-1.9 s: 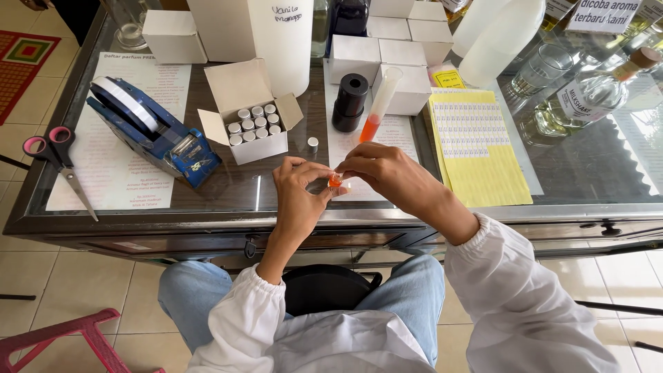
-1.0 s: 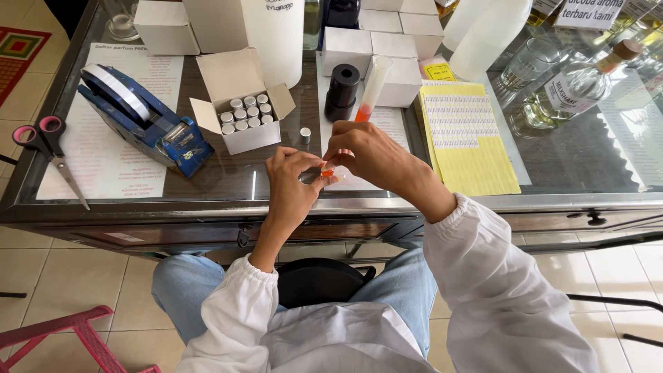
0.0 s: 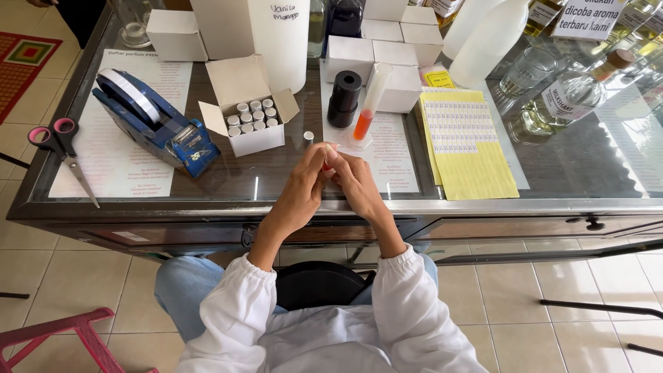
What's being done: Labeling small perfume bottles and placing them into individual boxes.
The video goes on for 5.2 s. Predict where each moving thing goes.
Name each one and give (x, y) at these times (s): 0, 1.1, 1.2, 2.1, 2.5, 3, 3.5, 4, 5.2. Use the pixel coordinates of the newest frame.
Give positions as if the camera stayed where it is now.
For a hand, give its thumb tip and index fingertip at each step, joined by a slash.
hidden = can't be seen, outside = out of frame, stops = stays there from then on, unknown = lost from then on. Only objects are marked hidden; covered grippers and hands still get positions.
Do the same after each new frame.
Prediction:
small glass bottle of orange perfume: (327, 166) hidden hidden (288, 144) (317, 150) (326, 154) (331, 161) (325, 156) (333, 160)
silver bottle cap: (309, 138) (309, 138) (309, 138) (310, 139) (355, 141) (341, 150) (344, 160) (338, 154) (344, 159)
small plastic roller plug: hidden hidden hidden (290, 128) (331, 145) (335, 151) hidden hidden hidden
left hand: (333, 170)/(339, 160) (342, 141)/(355, 160) (340, 142)/(355, 160) (297, 142)/(287, 126) (329, 154)/(322, 141) (337, 160)/(330, 143) (340, 166)/(338, 149) (336, 161)/(331, 143) (341, 161)/(342, 159)
right hand: (329, 150)/(327, 180) (341, 154)/(326, 168) (342, 155)/(323, 158) (308, 141)/(303, 130) (355, 143)/(357, 132) (345, 153)/(343, 144) (344, 147)/(352, 172) (346, 148)/(349, 149) (350, 147)/(354, 171)

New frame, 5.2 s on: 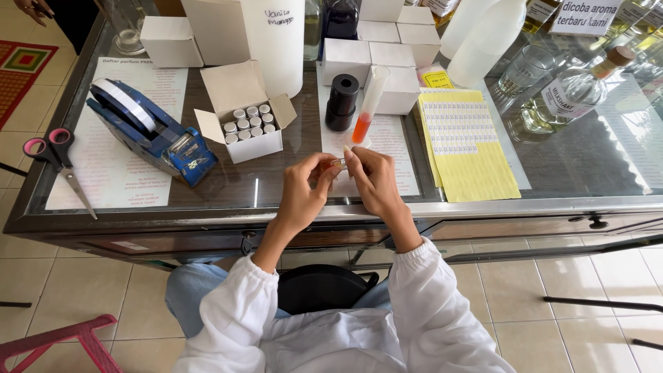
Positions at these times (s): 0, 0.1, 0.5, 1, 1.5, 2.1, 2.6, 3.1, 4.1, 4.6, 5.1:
small glass bottle of orange perfume: (331, 165) (333, 163) (331, 164) (332, 160) (334, 157) (336, 155) (337, 154) (322, 150) (319, 147) (292, 153) (327, 198)
silver bottle cap: (342, 163) (340, 162) (338, 166) (338, 161) (339, 156) (342, 154) (345, 153) (330, 144) (326, 139) (295, 140) (338, 195)
yellow label sheet, half used: (467, 145) (467, 145) (467, 145) (467, 145) (467, 145) (467, 145) (467, 145) (467, 145) (502, 146) (437, 188) (346, 195)
left hand: (339, 166)/(340, 163) (335, 160)/(341, 166) (330, 155)/(335, 171) (333, 165)/(340, 162) (340, 161)/(346, 152) (335, 166)/(342, 162) (338, 162)/(343, 150) (323, 154)/(326, 151) (317, 149)/(323, 153) (323, 157)/(309, 152) (347, 212)/(331, 198)
right hand: (347, 151)/(352, 175) (343, 149)/(350, 163) (333, 168)/(346, 163) (336, 146)/(351, 165) (341, 139)/(352, 162) (339, 144)/(357, 169) (351, 141)/(360, 170) (475, 173)/(518, 174) (535, 160)/(551, 162) (480, 172)/(493, 152) (364, 164)/(373, 130)

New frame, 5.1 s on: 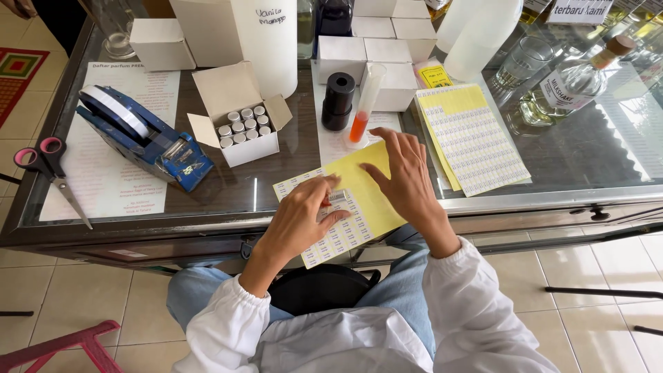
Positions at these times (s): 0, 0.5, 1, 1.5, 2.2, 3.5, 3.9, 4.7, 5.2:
small glass bottle of orange perfume: (327, 201) (321, 193) (321, 193) (322, 192) (305, 162) (324, 170) (325, 169) (321, 171) (320, 177)
silver bottle cap: (338, 197) (333, 187) (332, 187) (333, 186) (309, 149) (324, 157) (325, 157) (325, 159) (327, 167)
yellow label sheet, half used: (347, 202) (361, 199) stops
small white printed label: hidden hidden hidden hidden (353, 172) (325, 160) (326, 160) (324, 162) (326, 170)
left hand: (348, 215)/(331, 200) (351, 216)/(330, 200) (351, 214)/(329, 203) (351, 214)/(328, 205) (314, 154)/(319, 171) (316, 154)/(333, 178) (317, 154)/(328, 182) (314, 151)/(336, 144) (323, 158)/(315, 125)
right hand: (363, 165)/(372, 130) (353, 179)/(357, 185) (355, 179)/(357, 186) (355, 180)/(357, 187) (351, 173)/(360, 177) (321, 156)/(326, 160) (326, 155)/(330, 159) (334, 155)/(335, 155) (323, 170)/(326, 162)

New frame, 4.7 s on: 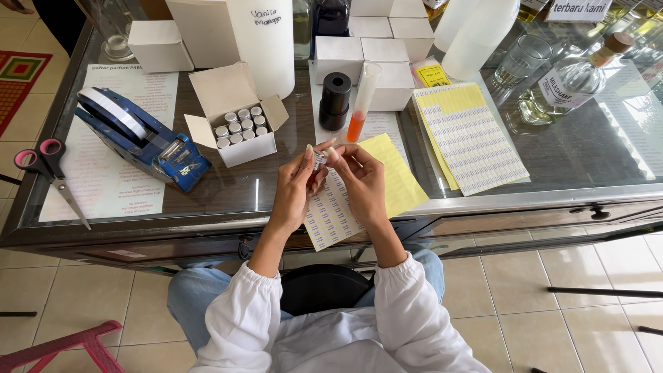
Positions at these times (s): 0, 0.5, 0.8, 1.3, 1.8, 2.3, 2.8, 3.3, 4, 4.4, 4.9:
small glass bottle of orange perfume: (316, 170) (315, 176) (311, 181) (182, 196) (160, 191) (159, 189) stops
silver bottle cap: (320, 157) (322, 165) (320, 170) (180, 182) (153, 179) stops
small white printed label: (319, 161) (320, 168) (319, 173) (182, 187) (156, 183) stops
piece of clear tape: hidden hidden hidden hidden hidden hidden (159, 140) (168, 148) (169, 151) (170, 151) (177, 148)
left hand: (308, 150)/(331, 143) (317, 157)/(310, 124) (316, 156)/(312, 127) (199, 192)/(142, 163) (198, 159)/(157, 152) (196, 161)/(157, 153) (192, 159)/(156, 153) stops
right hand: (329, 154)/(330, 154) (317, 168)/(321, 160) (320, 174)/(323, 162) (308, 159)/(312, 167) (171, 131)/(179, 131) (159, 140)/(175, 141) (156, 140)/(176, 150) (169, 149)/(179, 152) (183, 155)/(183, 155) (185, 155)/(183, 155) (188, 148)/(189, 148)

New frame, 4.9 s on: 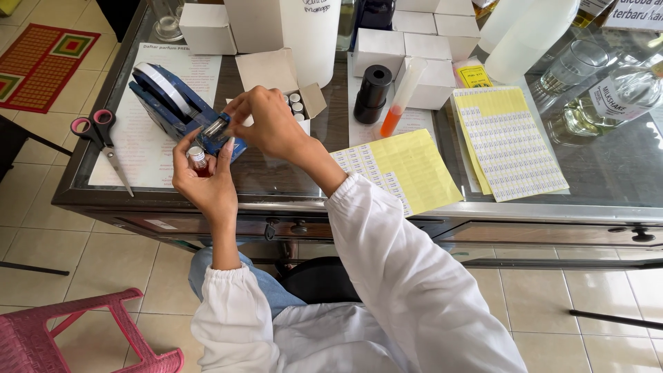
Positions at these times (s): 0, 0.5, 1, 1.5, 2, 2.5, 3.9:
small glass bottle of orange perfume: (200, 165) (203, 169) (322, 165) (337, 164) (339, 164) (341, 165) (345, 167)
silver bottle cap: (195, 154) (200, 159) (323, 153) (343, 154) (346, 155) (348, 157) (354, 157)
small white printed label: (197, 159) (201, 163) (275, 160) (342, 156) (345, 157) (347, 159) hidden
piece of clear tape: (222, 130) (251, 140) (366, 155) (362, 162) (357, 162) stops
left hand: (233, 140)/(201, 133) (241, 141)/(198, 130) (310, 154)/(320, 140) (335, 141)/(349, 153) (338, 141)/(357, 148) (340, 144)/(357, 153) (355, 152)/(362, 160)
right hand: (232, 131)/(232, 130) (261, 145)/(259, 137) (373, 156)/(372, 151) (368, 164)/(372, 134) (365, 163)/(376, 122) (357, 165)/(376, 119) (355, 169)/(373, 120)

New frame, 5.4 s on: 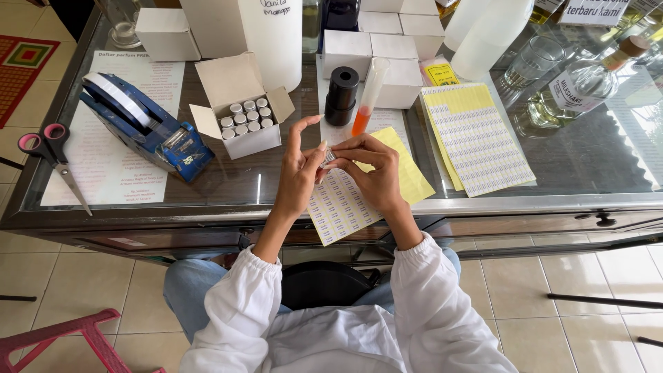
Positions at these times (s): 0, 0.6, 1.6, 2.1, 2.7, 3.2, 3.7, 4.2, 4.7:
small glass bottle of orange perfume: (322, 166) (252, 131) (217, 107) hidden hidden hidden hidden hidden hidden
silver bottle cap: (328, 156) (254, 120) (218, 99) (219, 109) (221, 111) hidden hidden hidden hidden
left hand: (322, 147)/(320, 120) (233, 116)/(270, 103) (231, 110)/(224, 98) (223, 116)/(219, 109) (184, 118)/(172, 64) (218, 126)/(219, 78) (226, 121)/(220, 94) (228, 139)/(239, 116) (228, 133)/(238, 119)
right hand: (331, 161)/(332, 154) (325, 156)/(324, 153) (320, 160)/(320, 158) (321, 158)/(319, 159) (292, 131)/(295, 111) (250, 140)/(249, 108) (252, 136)/(250, 107) (261, 124)/(266, 103) (267, 120)/(263, 106)

